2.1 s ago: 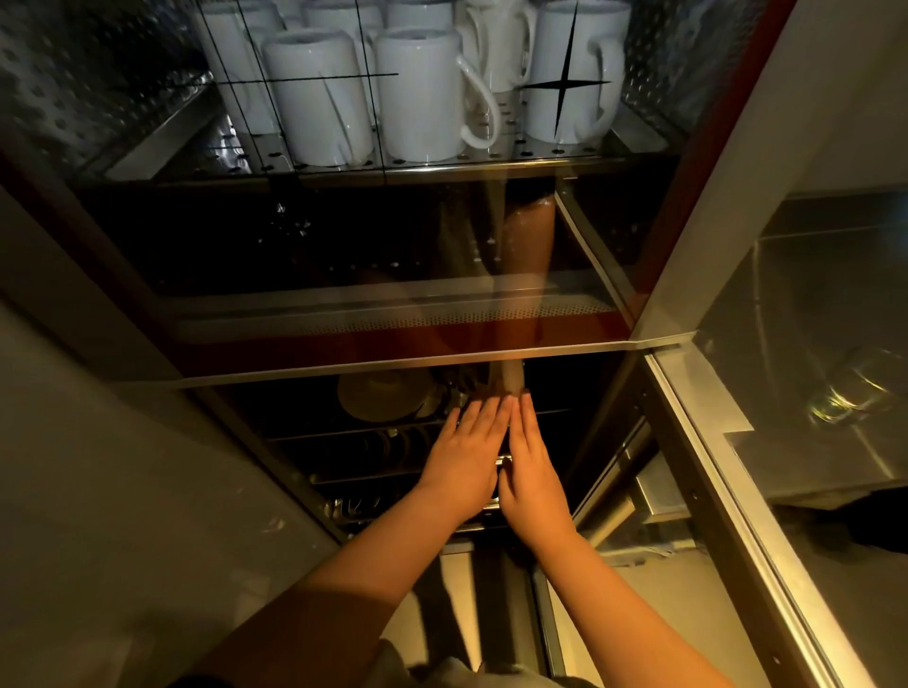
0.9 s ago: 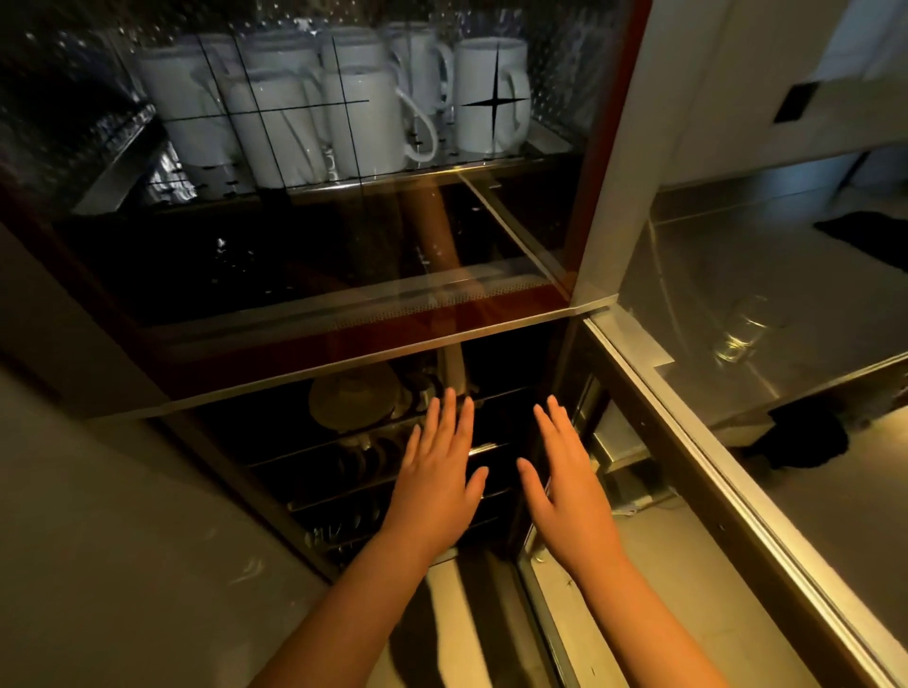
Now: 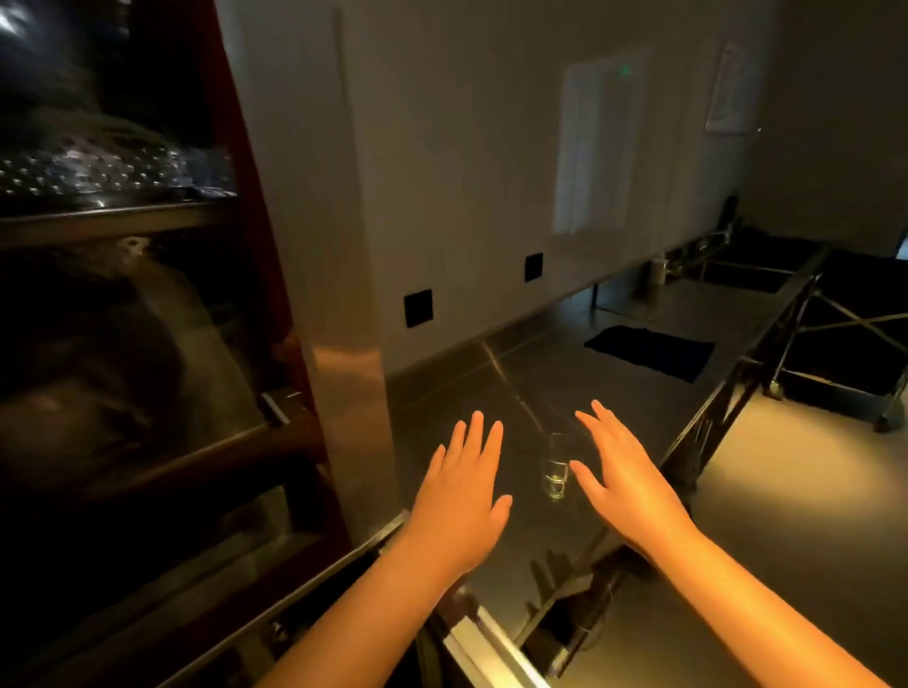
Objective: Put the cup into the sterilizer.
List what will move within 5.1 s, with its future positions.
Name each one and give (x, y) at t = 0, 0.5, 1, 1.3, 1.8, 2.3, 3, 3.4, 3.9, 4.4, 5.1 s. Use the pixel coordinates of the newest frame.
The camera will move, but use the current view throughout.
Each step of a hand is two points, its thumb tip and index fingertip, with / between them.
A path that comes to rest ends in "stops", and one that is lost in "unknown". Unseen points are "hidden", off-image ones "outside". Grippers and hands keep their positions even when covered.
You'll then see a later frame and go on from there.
tall clear glass tumbler: (556, 467) (556, 467) (559, 462) (559, 463) (556, 468) (519, 454) (510, 475) (512, 482) (513, 486) (508, 480) (528, 425)
short clear glass cup: hidden hidden (447, 493) (471, 482) (510, 486) (511, 496) (507, 498) (511, 499) (514, 499) (509, 494) (528, 443)
left hand: (507, 482)/(494, 411) (478, 480)/(449, 441) (469, 498)/(444, 470) (488, 491)/(474, 463) (513, 496)/(496, 457) (514, 499)/(482, 460) (511, 500)/(473, 469) (512, 501)/(472, 471) (511, 504)/(479, 478) (511, 502)/(488, 486) (538, 452)/(510, 427)
right hand: (567, 458)/(576, 403) (545, 455)/(550, 425) (543, 476)/(549, 450) (548, 477)/(552, 455) (556, 470)/(558, 470) (526, 461)/(528, 460) (516, 482)/(519, 481) (515, 498)/(531, 455) (500, 507)/(533, 457) (498, 501)/(531, 463) (512, 458)/(556, 406)

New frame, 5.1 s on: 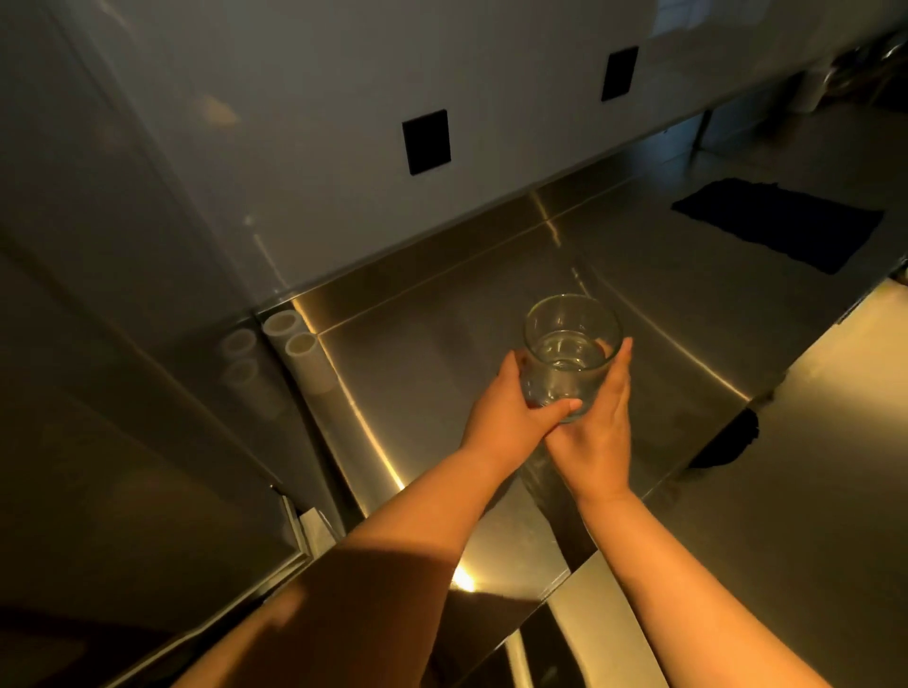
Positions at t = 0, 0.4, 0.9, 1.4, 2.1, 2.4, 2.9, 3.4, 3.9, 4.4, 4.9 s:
tall clear glass tumbler: (569, 343) (616, 308) (344, 443) hidden hidden hidden hidden hidden hidden hidden hidden
short clear glass cup: (562, 386) (601, 375) (345, 655) hidden hidden hidden hidden hidden hidden hidden hidden
left hand: (576, 403)/(538, 355) (641, 407)/(568, 315) unknown
right hand: (535, 402)/(621, 334) (548, 392)/(745, 293) unknown

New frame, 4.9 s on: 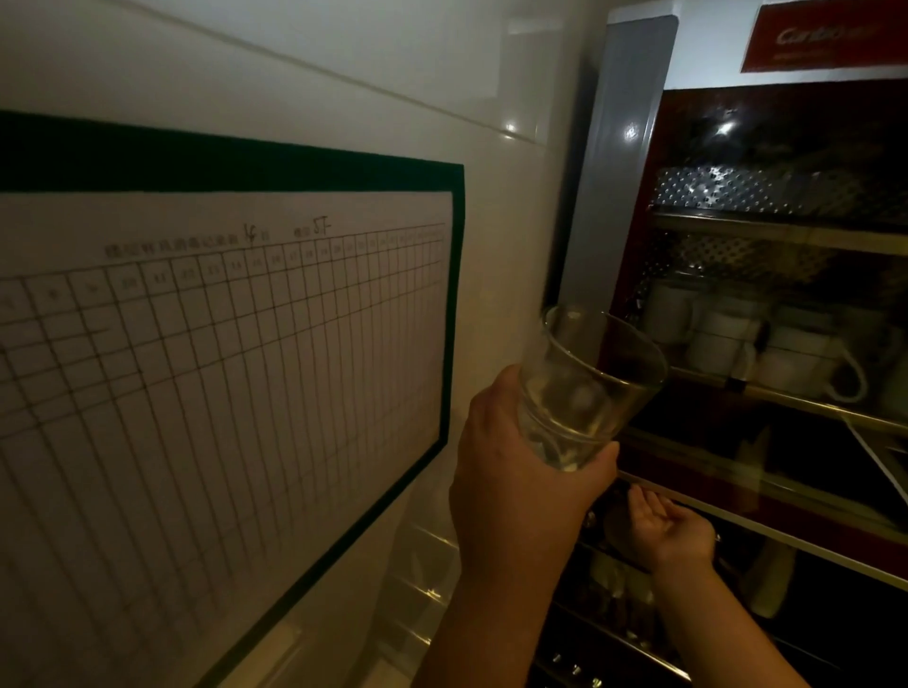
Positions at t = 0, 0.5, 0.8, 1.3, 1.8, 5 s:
tall clear glass tumbler: (587, 380) (586, 379) (587, 389) (547, 415) (548, 428) (513, 418)
short clear glass cup: (567, 428) (564, 425) (561, 440) (523, 467) (524, 482) (491, 482)
red-trimmed upper glass door of the sterilizer: (766, 305) (772, 307) (794, 316) (773, 311) (768, 317) (813, 554)
left hand: (629, 457)/(541, 360) (624, 452)/(544, 361) (626, 469)/(543, 372) (592, 496)/(509, 397) (589, 511)/(505, 407) (557, 515)/(477, 412)
right hand: (656, 510)/(650, 502) (651, 535)/(650, 526) (670, 540)/(657, 533) (602, 537)/(591, 515) (606, 529)/(593, 510) (430, 460)/(490, 431)

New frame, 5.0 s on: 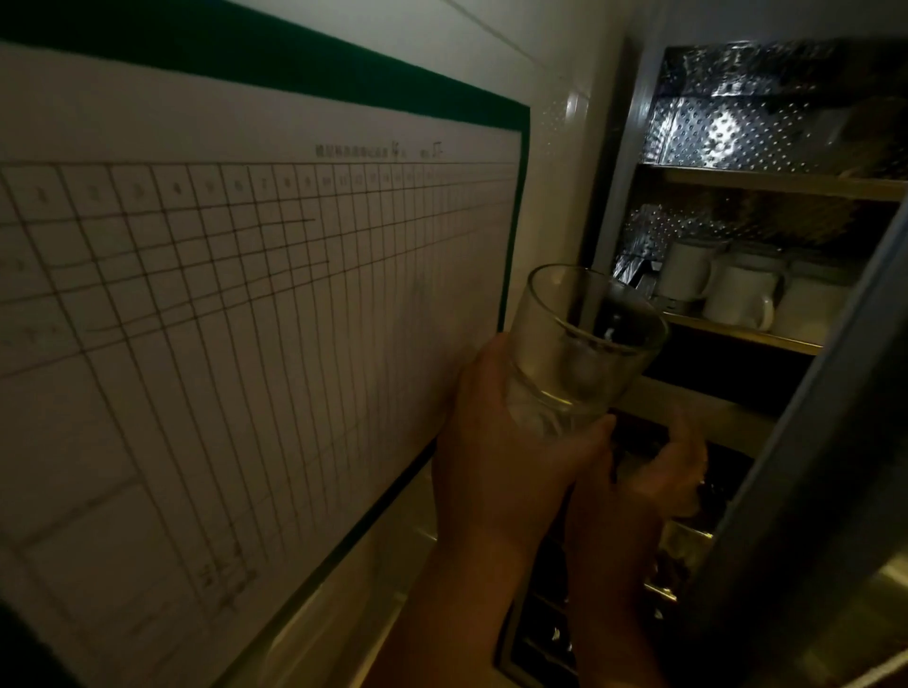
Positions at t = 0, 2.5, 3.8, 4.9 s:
tall clear glass tumbler: (580, 342) (847, 167) outside outside
short clear glass cup: (560, 399) (807, 224) (830, 109) (825, 145)
left hand: (623, 422)/(545, 339) (875, 231)/(844, 150) (824, 147)/(904, 73) (770, 166)/(861, 152)
right hand: (486, 394)/(541, 367) (875, 219)/(826, 155) outside outside

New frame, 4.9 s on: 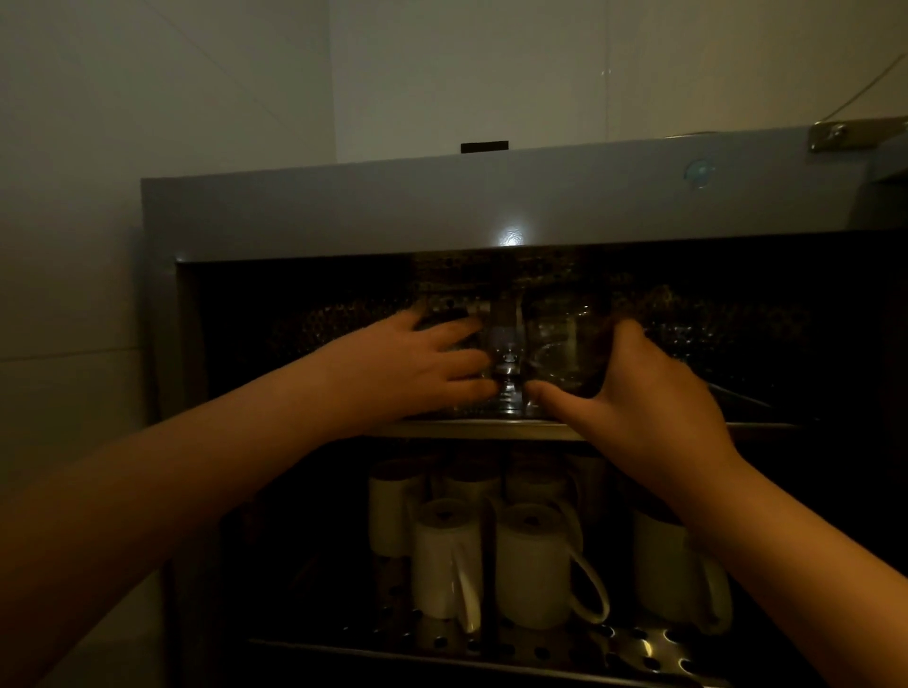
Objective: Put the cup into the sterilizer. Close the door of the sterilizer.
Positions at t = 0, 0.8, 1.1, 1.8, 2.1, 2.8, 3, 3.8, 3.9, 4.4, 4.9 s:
short clear glass cup: (454, 357) (478, 370) (469, 370) stops
left hand: (396, 391)/(483, 368) (405, 397)/(503, 378) (386, 414)/(471, 342) (519, 439)/(479, 436) (525, 472)/(497, 409) unknown
right hand: (526, 383)/(586, 325) (555, 395)/(588, 338) (534, 444)/(556, 375) (530, 454)/(547, 404) (535, 494)/(553, 408) unknown

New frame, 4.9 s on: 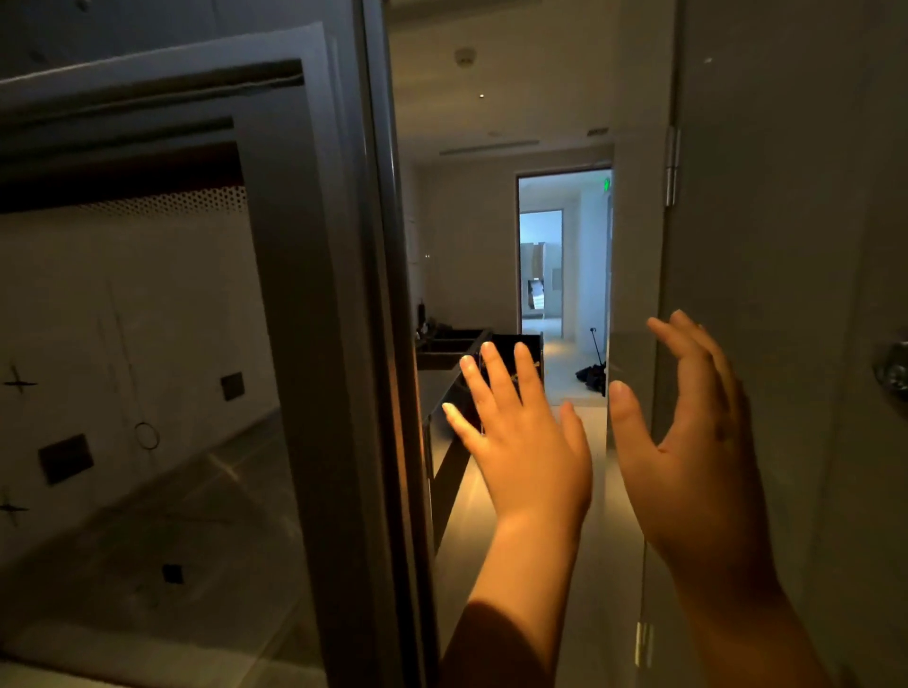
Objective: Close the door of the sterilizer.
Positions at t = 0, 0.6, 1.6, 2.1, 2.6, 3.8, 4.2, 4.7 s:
red-trimmed upper glass door of the sterilizer: (163, 418) (144, 448) (81, 575) outside hidden hidden hidden outside
left hand: (564, 402)/(511, 347) (507, 482)/(445, 419) (430, 644)/(389, 578) outside/(305, 648) outside unknown
right hand: (617, 377)/(651, 317) (537, 417)/(556, 362) (412, 575)/(415, 527) (307, 653)/(320, 586) outside unknown

